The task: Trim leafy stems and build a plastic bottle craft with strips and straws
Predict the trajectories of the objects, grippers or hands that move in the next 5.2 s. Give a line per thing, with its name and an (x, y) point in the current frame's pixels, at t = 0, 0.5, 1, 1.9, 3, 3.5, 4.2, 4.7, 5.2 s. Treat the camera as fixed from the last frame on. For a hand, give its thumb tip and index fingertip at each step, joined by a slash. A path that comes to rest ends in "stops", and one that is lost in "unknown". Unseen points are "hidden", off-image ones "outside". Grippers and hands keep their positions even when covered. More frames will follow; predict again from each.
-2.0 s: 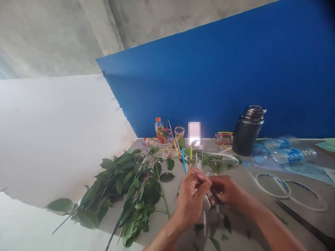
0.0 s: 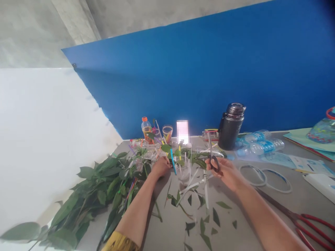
small black-handled scissors: (212, 155) (210, 157) (209, 158) (211, 163) (221, 152) (209, 137) (202, 141) (217, 137) (207, 137)
dark green leaf sprig: hidden hidden (163, 167) (204, 169) (214, 154) (200, 142) (197, 141) (197, 151) (197, 147)
right hand: (211, 160)/(206, 164) (208, 162)/(205, 165) (208, 163)/(204, 167) (202, 178)/(203, 170) (208, 163)/(211, 161) (198, 149)/(201, 150) (193, 149)/(198, 149) (205, 147)/(205, 144) (201, 145)/(206, 148)

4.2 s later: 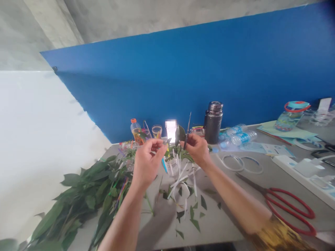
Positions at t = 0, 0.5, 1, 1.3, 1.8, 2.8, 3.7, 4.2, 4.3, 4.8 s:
small black-handled scissors: (187, 135) (198, 129) (192, 131) (189, 130) (190, 131) (184, 137) (197, 129) (207, 129) (207, 130) (203, 147)
dark green leaf sprig: (182, 135) (181, 143) (183, 141) (181, 141) (182, 141) (179, 146) stops
left hand: (166, 145)/(165, 145) (179, 144)/(178, 149) (150, 147)/(149, 143) (154, 159)/(153, 155) (157, 162)/(156, 158) (157, 164)/(158, 158) (157, 163)/(157, 158) (156, 164)/(156, 158) (157, 165)/(157, 158) (165, 173)/(160, 182)
right hand: (179, 142)/(185, 143) (188, 139)/(190, 137) (187, 139)/(191, 141) (186, 140)/(190, 141) (186, 141)/(190, 142) (184, 145)/(186, 145) (188, 135)/(186, 133) (202, 128)/(196, 131) (202, 128)/(197, 133) (198, 150)/(199, 151)

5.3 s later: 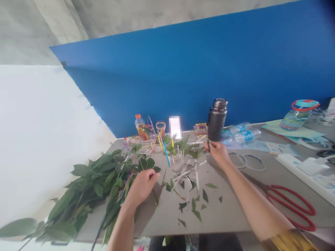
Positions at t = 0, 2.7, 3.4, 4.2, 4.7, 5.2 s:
small black-handled scissors: (208, 144) (205, 145) (211, 149) (215, 151) (216, 138) (219, 140)
branching stem with light green leaves: hidden (19, 125) (186, 135) (206, 130) (201, 137) (205, 145)
left hand: (158, 173)/(153, 183) outside (181, 130)/(167, 120) (187, 157)/(192, 161) (199, 149)/(206, 148) (209, 145)/(208, 150)
right hand: (204, 143)/(206, 150) (200, 147)/(205, 153) (198, 162)/(198, 155) (204, 156)/(204, 153) (202, 153)/(201, 150) (204, 154)/(203, 150)

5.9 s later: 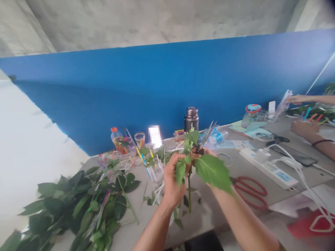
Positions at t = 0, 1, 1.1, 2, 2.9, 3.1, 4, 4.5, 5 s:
small black-handled scissors: (202, 146) (206, 150) (205, 151) (194, 158) (187, 169) (180, 184) (190, 179) (193, 154) (184, 143)
branching stem with light green leaves: (193, 159) (207, 162) (205, 164) (193, 154) stops
small light green leafy sprig: hidden (102, 194) (133, 179) (184, 161) (157, 151) (157, 151) (162, 152) (172, 155) (169, 152)
left hand: (191, 161)/(190, 163) (137, 181)/(136, 183) (154, 174)/(152, 176) (170, 162)/(171, 170) (165, 153)/(161, 158) (167, 154)/(162, 159) (174, 155)/(170, 159) (179, 160)/(177, 162) (175, 161)/(175, 162)
right hand: (192, 153)/(193, 153) (206, 150)/(210, 152) (209, 151)/(213, 151) (182, 172)/(187, 169) (180, 176)/(180, 180) (172, 194)/(178, 201) (182, 181)/(185, 195) (180, 162)/(183, 154) (174, 155)/(178, 150)

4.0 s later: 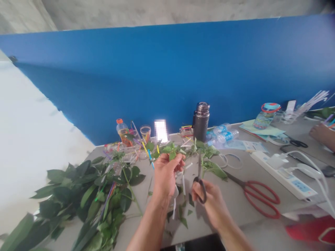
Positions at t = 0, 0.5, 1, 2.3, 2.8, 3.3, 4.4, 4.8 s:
small black-handled scissors: (199, 180) (204, 155) (196, 142) (171, 136) (170, 138) (169, 137) (166, 139) (165, 141)
small light green leafy sprig: (172, 151) (181, 153) (179, 151) (170, 149) stops
left hand: (185, 155)/(180, 158) (190, 161)/(187, 163) (184, 161)/(185, 162) (149, 173)/(151, 157) (149, 173)/(151, 157) (152, 173)/(152, 156) (161, 173)/(151, 151) (163, 171)/(149, 151)
right hand: (191, 183)/(193, 196) (190, 162)/(193, 153) (184, 154)/(188, 149) (165, 145)/(165, 144) (165, 146)/(166, 145) (165, 147)/(165, 145) (165, 147)/(166, 146) (163, 149)/(166, 148)

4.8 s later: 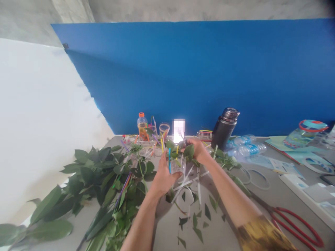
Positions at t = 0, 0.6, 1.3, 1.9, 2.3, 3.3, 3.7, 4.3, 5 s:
small black-handled scissors: (184, 142) (198, 139) (236, 146) (245, 147) (238, 149) (221, 156) (225, 160) (229, 183) (226, 185)
branching stem with light green leaves: (226, 162) (226, 162) (226, 162) (226, 162) (216, 159) (209, 159) (213, 160) stops
left hand: (180, 172)/(167, 149) (179, 173)/(167, 150) (211, 193)/(209, 197) (212, 174)/(213, 178) (221, 172)/(216, 177) (222, 173)/(216, 173) (222, 170)/(216, 170) (217, 167)/(210, 169) (220, 170)/(213, 169)
right hand: (182, 150)/(184, 149) (192, 146)/(194, 146) (228, 147)/(224, 152) (236, 145)/(231, 150) unknown

